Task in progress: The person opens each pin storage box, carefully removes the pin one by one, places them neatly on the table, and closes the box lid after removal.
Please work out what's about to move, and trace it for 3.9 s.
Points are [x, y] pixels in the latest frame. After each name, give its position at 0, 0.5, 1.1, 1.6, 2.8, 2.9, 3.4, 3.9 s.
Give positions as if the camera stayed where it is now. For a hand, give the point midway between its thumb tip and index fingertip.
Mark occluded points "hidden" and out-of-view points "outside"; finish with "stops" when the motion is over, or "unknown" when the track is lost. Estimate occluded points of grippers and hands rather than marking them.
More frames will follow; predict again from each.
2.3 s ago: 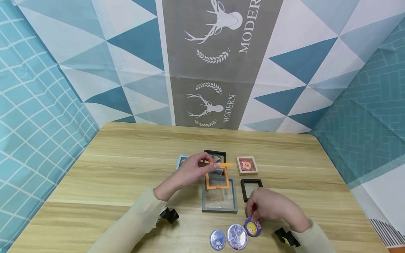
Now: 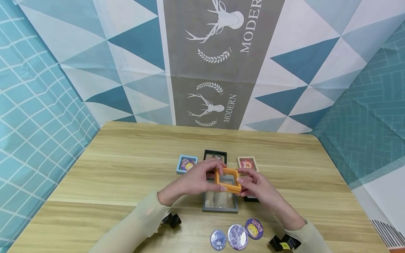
orange pin box: [228, 180] [229, 177] [215, 184] [188, 189] [188, 197] stops
beige pin box: [248, 164] [248, 164] [248, 164] [248, 164] [247, 165] [246, 165] [244, 163] [232, 172]
red pin: [247, 164] [247, 164] [247, 164] [247, 164] [247, 165] [246, 165] [243, 163] [232, 172]
left hand: [220, 184] [219, 170] [204, 179] [178, 184] [180, 184] [180, 183] [189, 179] [217, 172]
right hand: [235, 176] [237, 175] [237, 177] [241, 176] [245, 169] [245, 169] [242, 168] [230, 177]

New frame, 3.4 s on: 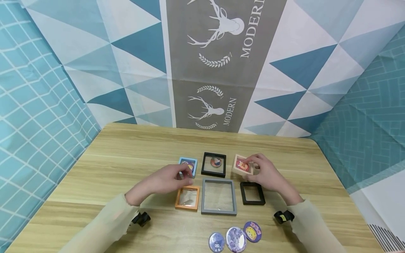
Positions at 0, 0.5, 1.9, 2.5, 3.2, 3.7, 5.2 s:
beige pin box: [243, 166] [232, 174] [228, 168] [228, 169] [227, 168] [220, 169] [219, 170]
red pin: [242, 166] [231, 174] [227, 168] [227, 168] [227, 167] [220, 171] [244, 195]
left hand: [189, 181] [216, 174] [219, 174] [219, 174] [219, 170] [213, 158] [211, 162]
right hand: [241, 171] [230, 179] [232, 169] [232, 169] [232, 169] [224, 172] [242, 191]

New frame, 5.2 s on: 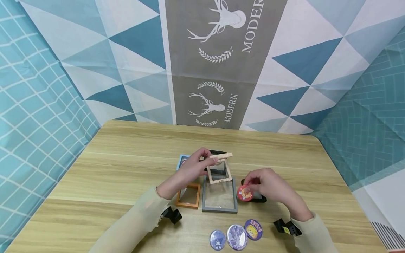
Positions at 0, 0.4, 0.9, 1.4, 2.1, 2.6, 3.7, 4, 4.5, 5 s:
beige pin box: [220, 169] [220, 171] [221, 172] [226, 169] [229, 169] [229, 170] [249, 165] [249, 166] [248, 167] hidden
red pin: [245, 193] [246, 209] [246, 216] stops
left hand: [211, 160] [213, 162] [213, 164] [216, 167] [219, 175] [220, 176] [217, 167] stops
right hand: [243, 189] [242, 207] [241, 213] [239, 175] [235, 167] [234, 168] [255, 162] [255, 163] [251, 162] [224, 157]

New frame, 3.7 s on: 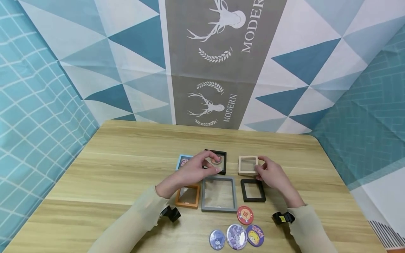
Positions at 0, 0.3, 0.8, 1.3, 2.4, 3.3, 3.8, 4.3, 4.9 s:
medium black pin box: [216, 162] [216, 162] [216, 162] [216, 162] [221, 156] [225, 164] [229, 161] [228, 161] [224, 165]
small multicolored pin: [216, 160] [216, 160] [216, 160] [216, 160] [222, 153] [227, 159] [229, 157] [228, 157] [226, 162]
left hand: [217, 167] [217, 166] [215, 165] [215, 165] [213, 161] [219, 170] [218, 168] [219, 168] [215, 157]
right hand: [254, 162] [255, 163] [251, 162] [224, 157] [224, 153] [236, 156] [233, 161] [231, 162] [224, 167]

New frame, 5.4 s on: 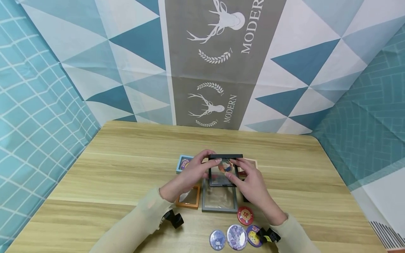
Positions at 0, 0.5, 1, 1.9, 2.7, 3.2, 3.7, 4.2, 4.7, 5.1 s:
medium black pin box: [224, 170] [223, 171] [218, 166] [220, 167] [224, 169] [226, 169] [226, 166] [231, 163] [231, 165] [227, 163]
small multicolored pin: [225, 167] [228, 171] [243, 185] [223, 223] stops
left hand: [216, 159] [215, 159] [211, 155] [212, 157] [215, 166] [217, 165] [213, 160] [208, 159] [185, 167] [184, 167]
right hand: [225, 168] [230, 173] [241, 184] [217, 221] [236, 162] [234, 163] [234, 163] [239, 159] [239, 160] [234, 157]

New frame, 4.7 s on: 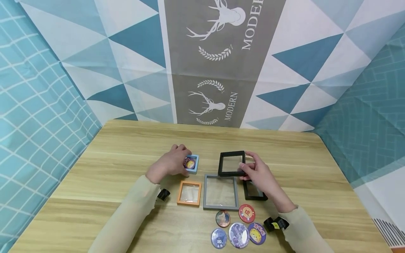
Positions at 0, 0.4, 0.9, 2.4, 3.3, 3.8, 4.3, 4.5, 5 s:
medium black pin box: [232, 164] [228, 161] [222, 163] [222, 155] stops
light blue pin box: [190, 164] [190, 163] [189, 164] [202, 158] [219, 163] stops
purple pin with yellow character: [189, 164] [189, 163] [189, 164] [201, 158] [218, 163] stops
left hand: [186, 165] [185, 165] [185, 166] [198, 161] [212, 165] stops
right hand: [240, 158] [235, 155] [230, 158] [225, 163] [220, 162] stops

